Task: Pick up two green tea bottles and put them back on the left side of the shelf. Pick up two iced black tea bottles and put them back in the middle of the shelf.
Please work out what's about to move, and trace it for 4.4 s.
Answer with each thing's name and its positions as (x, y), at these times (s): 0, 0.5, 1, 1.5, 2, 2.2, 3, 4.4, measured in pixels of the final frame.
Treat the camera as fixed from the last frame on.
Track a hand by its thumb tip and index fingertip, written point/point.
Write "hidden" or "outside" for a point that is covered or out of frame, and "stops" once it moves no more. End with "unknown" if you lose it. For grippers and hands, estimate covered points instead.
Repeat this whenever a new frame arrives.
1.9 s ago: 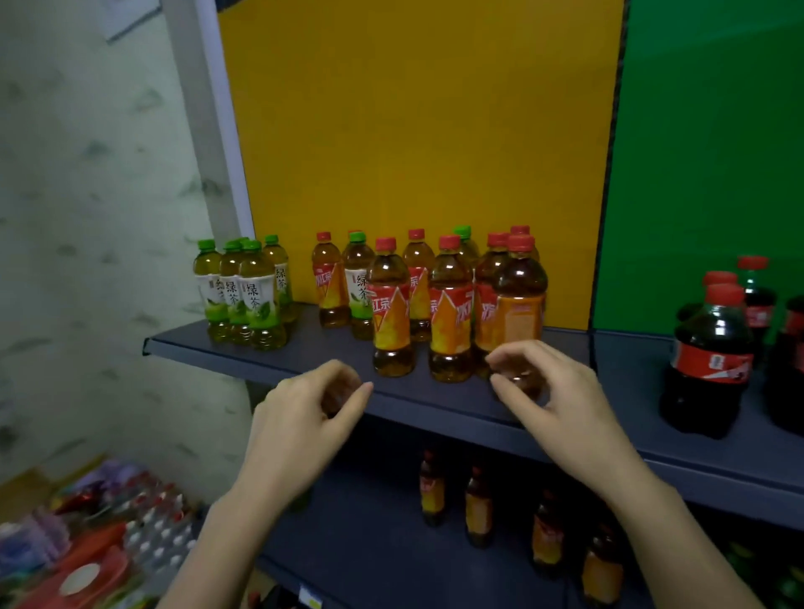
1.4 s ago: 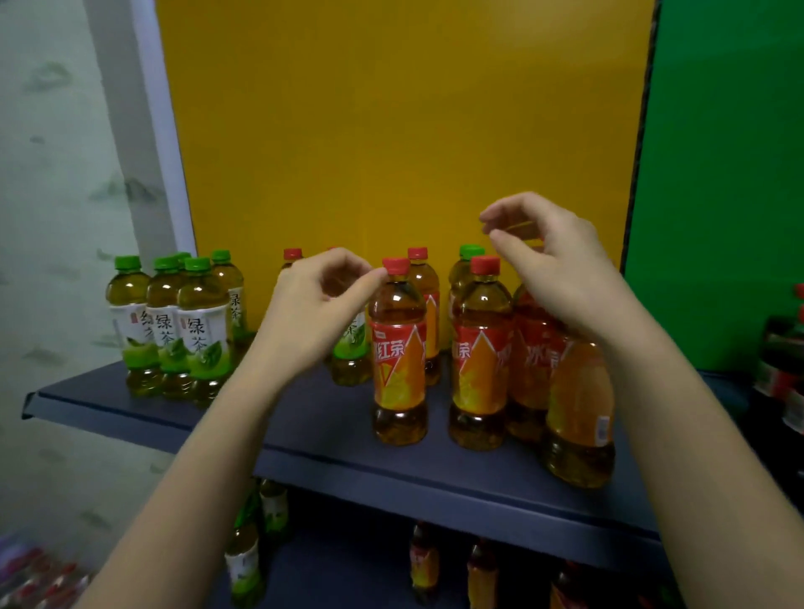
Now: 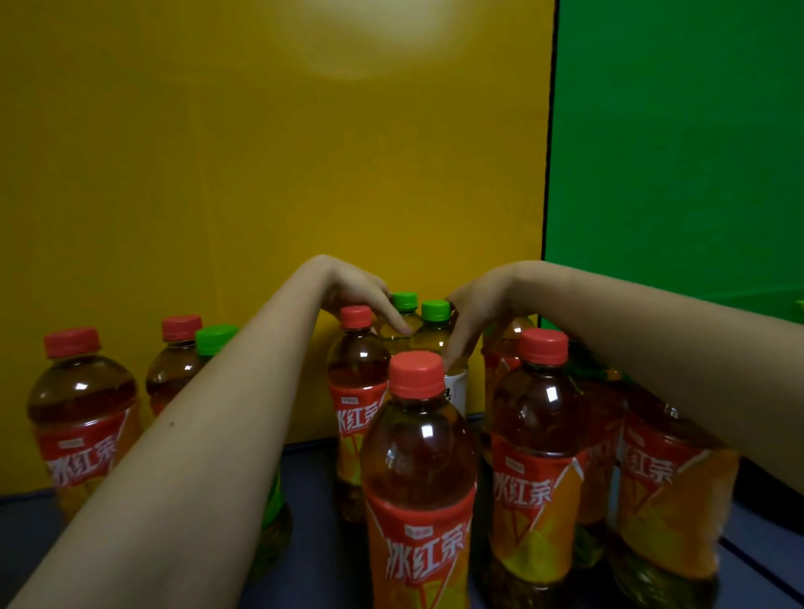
green tea bottle: (400, 326) (400, 327) (400, 327) (394, 215) outside outside outside outside
green tea bottle: (437, 352) (440, 345) (445, 340) (470, 225) (491, 18) outside (3, 508) outside
right hand: (442, 368)/(437, 341) (430, 372)/(433, 352) (420, 329)/(458, 312) (449, 154)/(483, 139) outside outside outside (13, 378)/(53, 325)

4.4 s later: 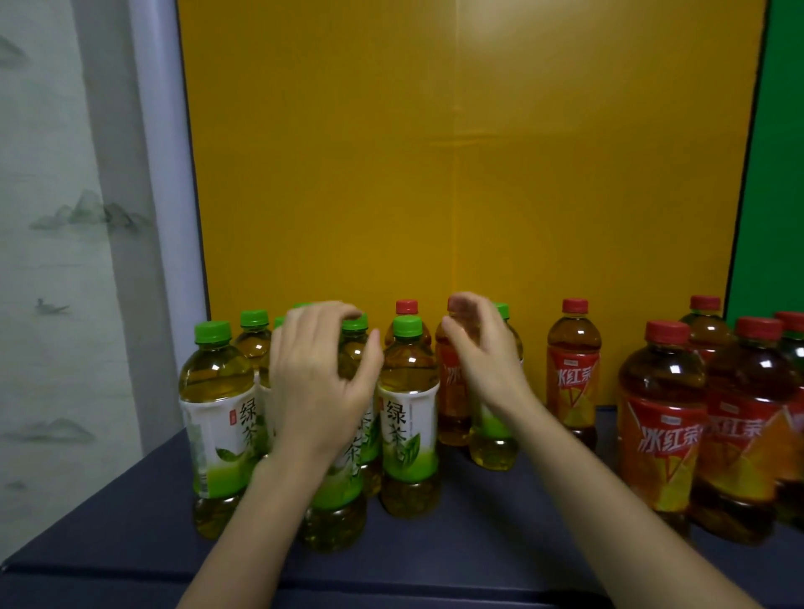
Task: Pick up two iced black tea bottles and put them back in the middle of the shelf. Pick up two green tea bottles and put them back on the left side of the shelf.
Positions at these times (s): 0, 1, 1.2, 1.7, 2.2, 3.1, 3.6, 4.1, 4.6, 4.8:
iced black tea bottle: (406, 316) (406, 316) (414, 321) (412, 314) (424, 188) (629, 360) (646, 459) (600, 427) (589, 421) (589, 421)
iced black tea bottle: (452, 383) (452, 383) (455, 367) (457, 347) (467, 219) outside outside (759, 443) stops
left hand: (375, 327)/(358, 311) (399, 340)/(409, 329) (403, 343)/(413, 327) (411, 329)/(413, 313) (443, 149)/(427, 138) (672, 266)/(630, 230) (689, 395)/(632, 346) (640, 416)/(565, 350) (451, 464)/(413, 420) (436, 470)/(378, 406)
right hand: (441, 313)/(444, 291) (465, 345)/(447, 339) (464, 346)/(441, 345) (446, 320)/(441, 312) (447, 188)/(464, 166) outside (781, 381)/outside (768, 407)/outside (701, 448)/(685, 411) (513, 448)/(508, 398)

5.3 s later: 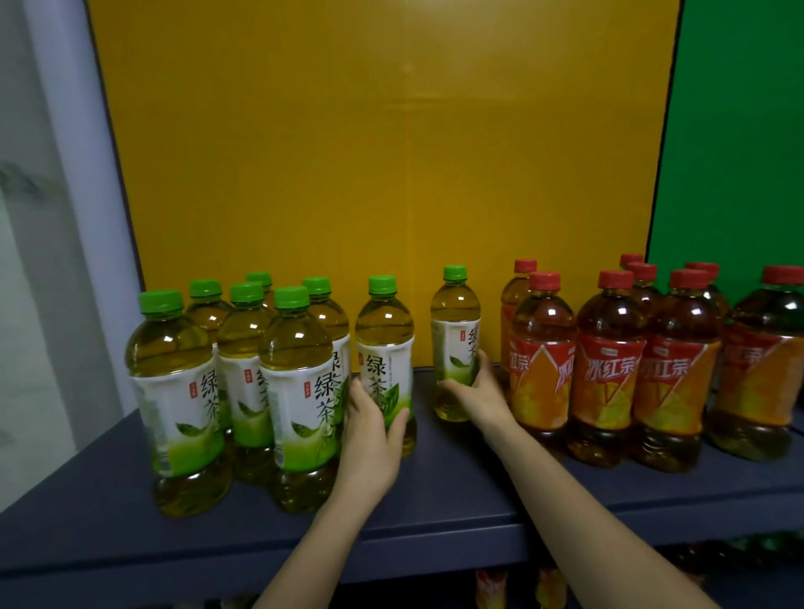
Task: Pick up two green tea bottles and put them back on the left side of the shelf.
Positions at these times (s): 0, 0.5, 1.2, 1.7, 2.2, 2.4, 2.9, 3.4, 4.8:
green tea bottle: (299, 397) (299, 397) (299, 397) (310, 396) (447, 375) (462, 370) (459, 371) (452, 365) (451, 366)
green tea bottle: (384, 364) (392, 347) stops
green tea bottle: (455, 343) (451, 345) (433, 291) stops
green tea bottle: (324, 345) (324, 345) (324, 345) (324, 345) (324, 345) (323, 362) (358, 372) (394, 369) (396, 368)
green tea bottle: (177, 402) (177, 402) (177, 402) (177, 402) (177, 402) (177, 402) (177, 402) (177, 402) (227, 395)
green tea bottle: (247, 377) (247, 377) (247, 377) (247, 377) (247, 377) (247, 377) (247, 377) (247, 377) (287, 374)
left hand: (403, 407)/(362, 373) (408, 382)/(375, 368) (374, 461)/(380, 446) (258, 478)/(263, 469) (360, 422)/(294, 375) (357, 407)/(291, 372) (381, 426)/(346, 385) (421, 416)/(386, 388) (257, 463)/(208, 404)
right hand: (439, 381)/(471, 344) (427, 387)/(461, 345) (387, 395)/(410, 345) (269, 468)/(311, 401) (403, 432)/(450, 374) (427, 422)/(467, 361) (437, 430)/(459, 377) (436, 423)/(456, 377) (266, 428)/(301, 378)

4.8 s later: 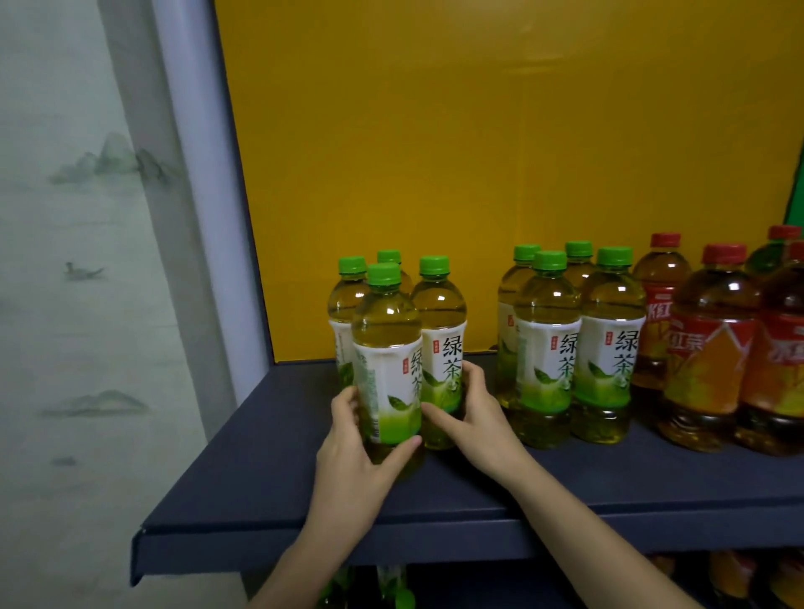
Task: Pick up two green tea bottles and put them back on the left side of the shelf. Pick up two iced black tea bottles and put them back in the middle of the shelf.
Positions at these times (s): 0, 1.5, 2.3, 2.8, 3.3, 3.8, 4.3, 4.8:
green tea bottle: (387, 370) (415, 339) stops
green tea bottle: (438, 352) (456, 321) stops
green tea bottle: (349, 320) (349, 320) (347, 340) (401, 371) (455, 371) (475, 365) (482, 358) (481, 358)
green tea bottle: (393, 270) (393, 270) (393, 270) (382, 324) (359, 327) (294, 350) (362, 364) (411, 362)
left hand: (420, 438)/(371, 379) (345, 390)/(348, 382) (313, 382)/(310, 372) (382, 370)/(374, 326) (380, 364)/(385, 338) (315, 398)/(338, 352) (381, 417)/(370, 361) (438, 425)/(394, 366)
right hand: (418, 404)/(443, 356) (446, 402)/(474, 349) (311, 391)/(372, 344) (359, 432)/(408, 377) (413, 430)/(452, 381) (436, 427)/(464, 381) (449, 424)/(485, 380) (469, 423)/(511, 370)

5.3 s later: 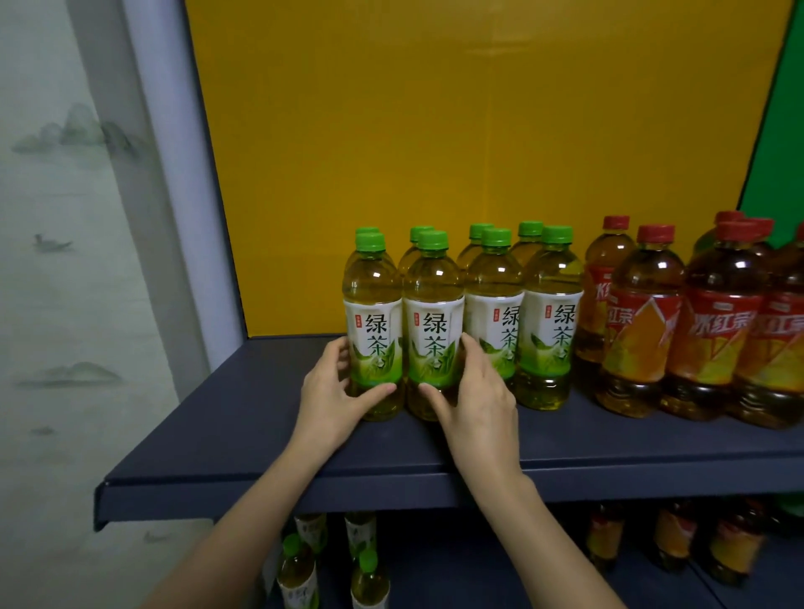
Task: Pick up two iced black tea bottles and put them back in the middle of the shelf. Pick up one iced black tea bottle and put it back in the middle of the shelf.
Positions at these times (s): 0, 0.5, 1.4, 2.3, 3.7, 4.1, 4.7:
iced black tea bottle: (776, 326) (776, 326) (776, 326) (776, 326) (776, 326) (776, 326) (796, 327)
iced black tea bottle: hidden hidden (729, 244) (729, 244) (729, 244) (800, 199) outside
left hand: (394, 383)/(359, 332) (383, 365)/(356, 331) outside outside/(754, 306) unknown
right hand: (422, 382)/(465, 330) (490, 389)/(491, 372) outside outside unknown

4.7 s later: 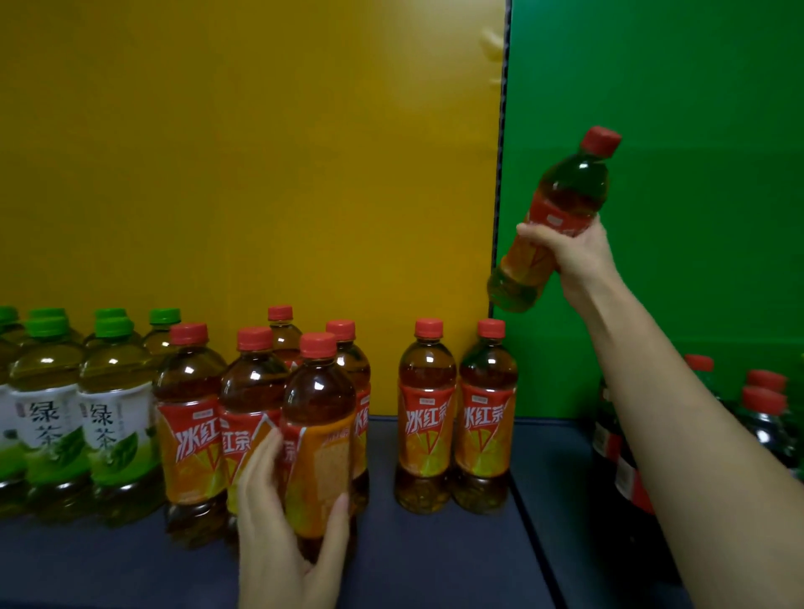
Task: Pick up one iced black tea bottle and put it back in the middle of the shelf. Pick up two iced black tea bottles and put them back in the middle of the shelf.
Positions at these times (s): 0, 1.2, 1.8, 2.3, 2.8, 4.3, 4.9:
iced black tea bottle: (318, 452) (392, 454) (421, 449) (423, 440) stops
iced black tea bottle: (254, 427) (254, 427) (254, 427) (254, 427) (254, 427) (313, 402) (313, 402)
iced black tea bottle: (350, 402) (350, 402) (350, 402) (350, 402) (350, 402) (371, 402) (367, 403)
iced black tea bottle: (554, 221) (492, 454) (495, 449) stops
left hand: (355, 492)/(284, 420) (428, 520)/(371, 444) (443, 526)/(408, 457) (447, 514)/(408, 449) (273, 488)/(224, 434) (322, 452)/(296, 414) (318, 449)/(298, 407)
right hand: (514, 231)/(540, 204) (451, 481)/(493, 412) (476, 524)/(507, 464) (474, 514)/(507, 464) (335, 506)/(345, 440) (343, 454)/(387, 424) (344, 449)/(393, 417)

